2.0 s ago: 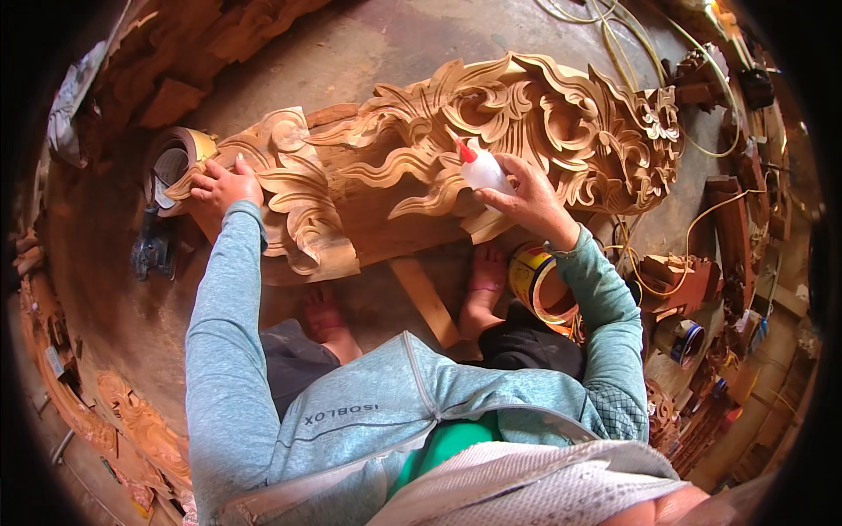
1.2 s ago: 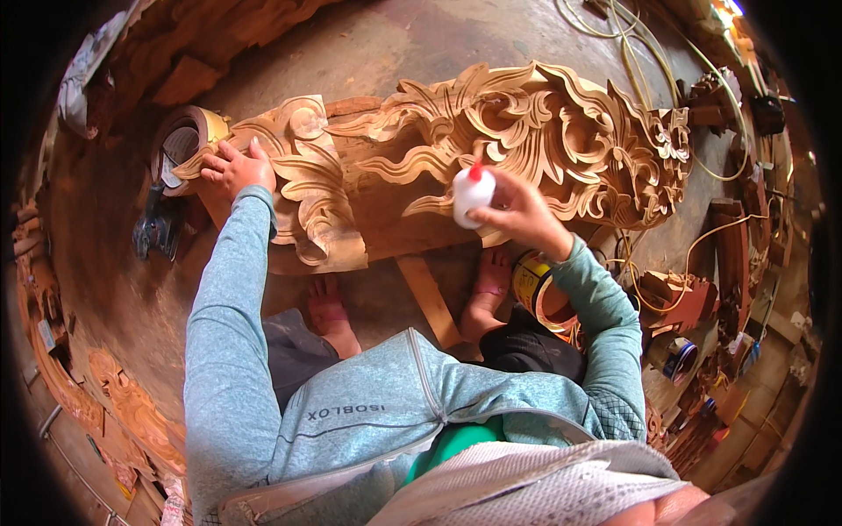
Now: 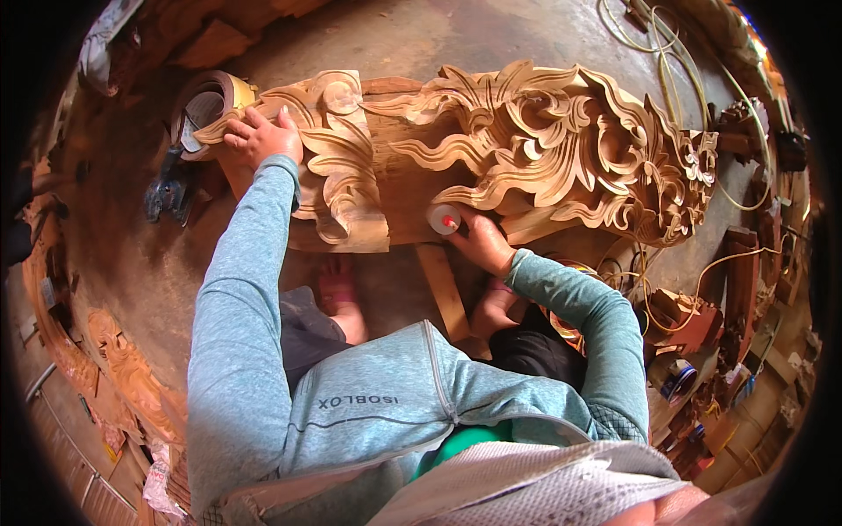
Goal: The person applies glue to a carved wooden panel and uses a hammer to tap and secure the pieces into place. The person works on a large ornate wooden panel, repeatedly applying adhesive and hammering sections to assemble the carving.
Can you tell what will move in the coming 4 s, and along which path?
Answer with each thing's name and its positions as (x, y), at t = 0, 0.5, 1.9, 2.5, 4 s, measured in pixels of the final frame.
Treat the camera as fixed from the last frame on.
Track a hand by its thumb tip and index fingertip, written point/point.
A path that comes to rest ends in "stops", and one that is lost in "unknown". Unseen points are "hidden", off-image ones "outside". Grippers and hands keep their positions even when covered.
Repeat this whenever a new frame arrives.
right hand: (443, 238)/(443, 205) (555, 274)/(557, 270) (570, 307)/(572, 302) (526, 84)/(532, 83) (528, 85)/(540, 47)

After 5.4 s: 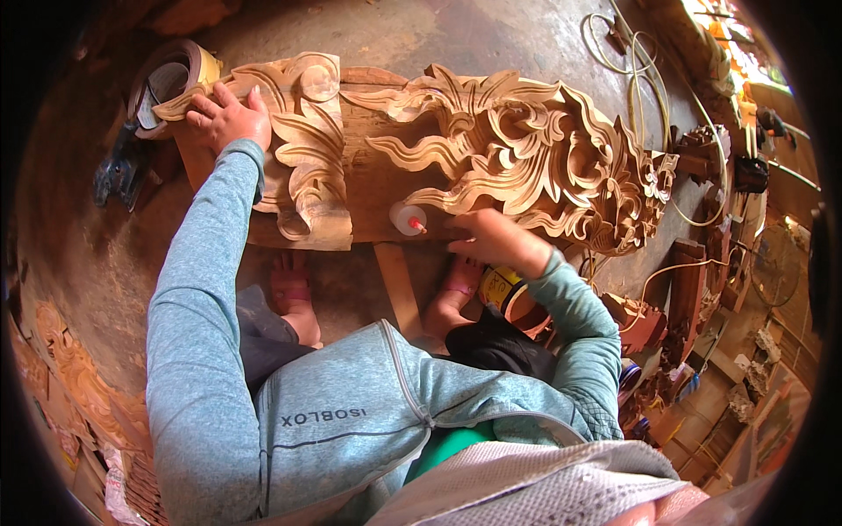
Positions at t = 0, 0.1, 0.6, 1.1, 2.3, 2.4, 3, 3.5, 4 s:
white glue bottle with red nozzle: (408, 220) (408, 220) (404, 231) (561, 99) (543, 84) (543, 85) (527, 99) (532, 99) (501, 94)
right hand: (453, 252)/(448, 225) (435, 250)/(434, 210) (398, 252)/(400, 211) (564, 112)/(562, 78) (555, 86)/(541, 61) (552, 87)/(538, 61) (533, 117)/(533, 80) (548, 110)/(536, 80) (519, 113)/(508, 75)

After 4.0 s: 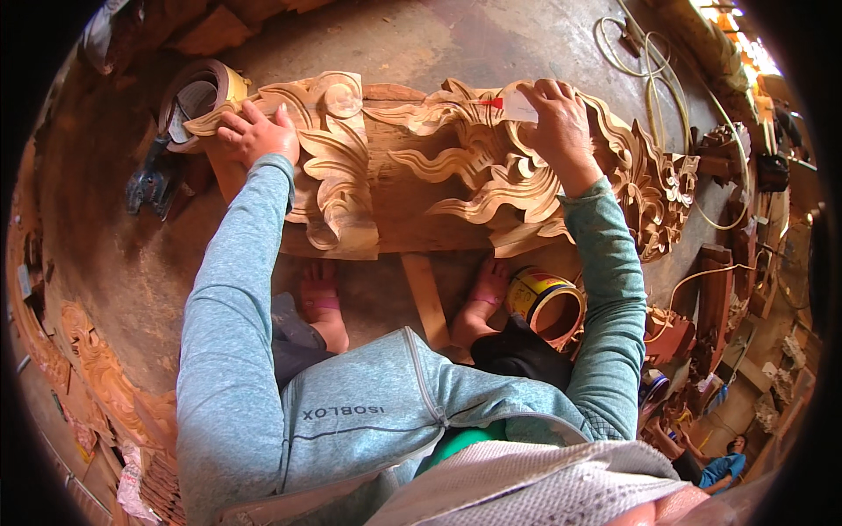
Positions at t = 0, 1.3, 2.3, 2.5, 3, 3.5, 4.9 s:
white glue bottle with red nozzle: (518, 105) (515, 162) (566, 228) (571, 234) (582, 288) (547, 297) hidden
left hand: (280, 109)/(243, 100) (279, 109)/(240, 102) (272, 104)/(232, 100) (271, 103)/(232, 100) (269, 101)/(228, 99) (260, 93)/(223, 91) (385, 342)/(386, 308)
right hand: (537, 124)/(523, 86) (511, 181)/(522, 141) (557, 243)/(575, 213) (564, 247)/(584, 219) (569, 288)/(591, 278) (529, 315)/(540, 313) (486, 354)/(502, 341)

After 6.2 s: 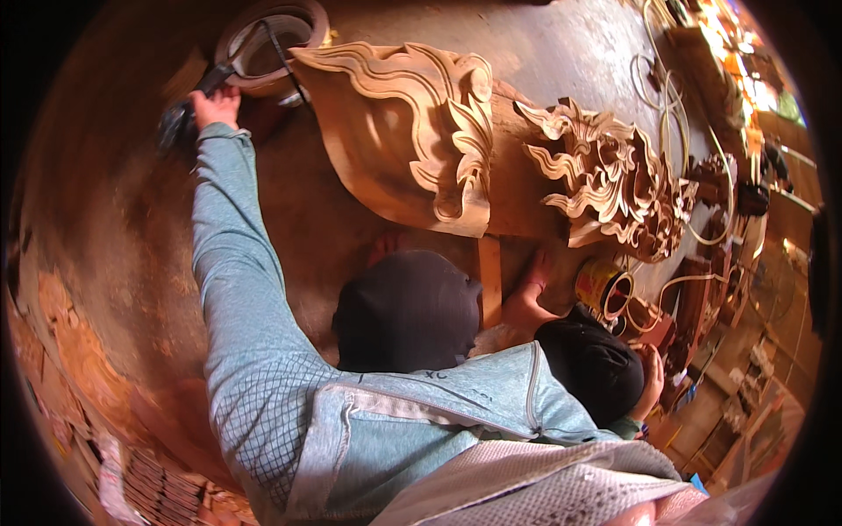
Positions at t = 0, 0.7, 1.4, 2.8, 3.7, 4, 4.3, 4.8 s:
dark blue electric sander: (184, 116) (197, 211) (682, 271) (621, 255) (623, 232) (625, 229) (626, 226) (623, 235)
left hand: (184, 93)/(207, 87) (205, 197)/(212, 210) (579, 286)/(593, 224) (632, 283)/(610, 222) (634, 268)/(610, 209) (635, 265)/(614, 205) (635, 262)/(611, 203) (635, 268)/(607, 210)
right hand: (653, 355)/(649, 343) (648, 348)/(646, 338) (591, 359)/(639, 277) (602, 280)/(603, 278) (607, 266)/(604, 269) (607, 261)/(606, 267) (609, 257)/(605, 261) (606, 263)/(604, 269)

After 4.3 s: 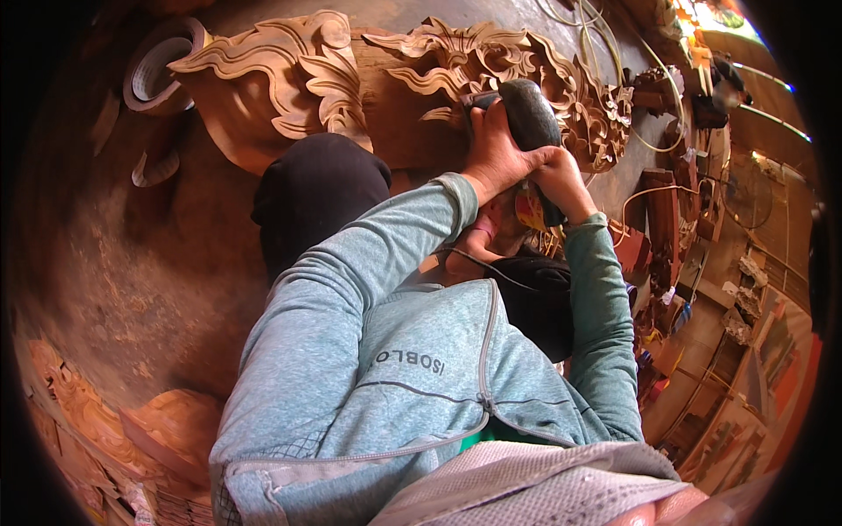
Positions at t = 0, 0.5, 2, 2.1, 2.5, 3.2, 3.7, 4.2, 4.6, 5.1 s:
dark blue electric sander: (520, 118) (520, 128) (517, 134) (513, 134) (500, 132) (495, 132) (486, 135) (499, 135) (506, 131) (512, 128)
left hand: (553, 160)/(508, 106) (554, 166)/(506, 114) (547, 169)/(508, 120) (545, 170)/(506, 120) (539, 173)/(491, 116) (530, 170)/(487, 117) (523, 174)/(475, 121) (531, 175)/(489, 123) (537, 169)/(497, 118) (546, 169)/(506, 113)
right hand: (527, 165)/(523, 171) (524, 173)/(524, 179) (516, 180)/(522, 190) (514, 182)/(519, 190) (510, 182)/(514, 191) (504, 175)/(506, 184) (500, 171)/(496, 167) (502, 180)/(504, 186) (504, 174)/(507, 177) (513, 174)/(514, 174)

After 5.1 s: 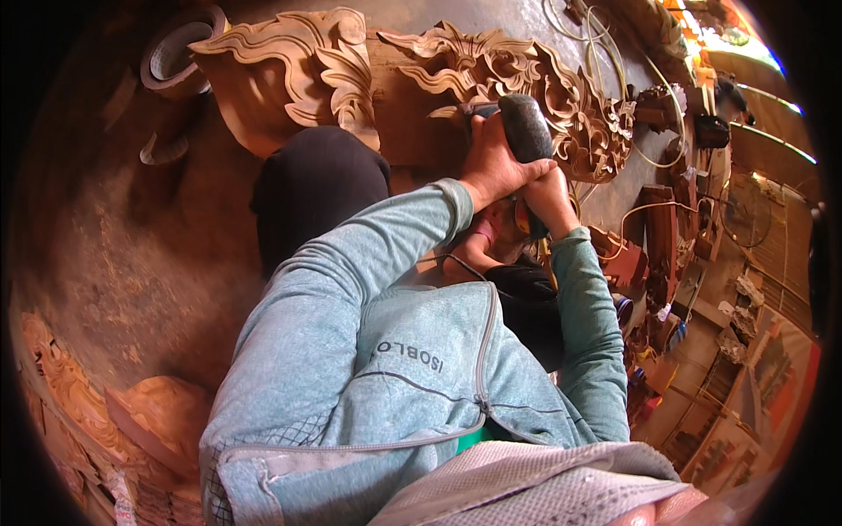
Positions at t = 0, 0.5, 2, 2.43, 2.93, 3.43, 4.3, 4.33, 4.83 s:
dark blue electric sander: (516, 130) (519, 137) (534, 128) (537, 122) (532, 116) (529, 122) (498, 142) (497, 139) (477, 87)
left hand: (547, 170)/(510, 115) (550, 178)/(509, 122) (564, 167)/(529, 113) (568, 158)/(532, 111) (567, 150)/(525, 106) (567, 158)/(521, 110) (536, 179)/(488, 122) (536, 179)/(488, 123) (520, 112)/(465, 78)
right hand: (515, 175)/(516, 175) (518, 188)/(523, 190) (539, 175)/(538, 177) (539, 168)/(541, 175) (542, 155)/(544, 157) (538, 165)/(539, 164) (506, 184)/(510, 186) (507, 186)/(510, 186) (490, 125)/(492, 122)

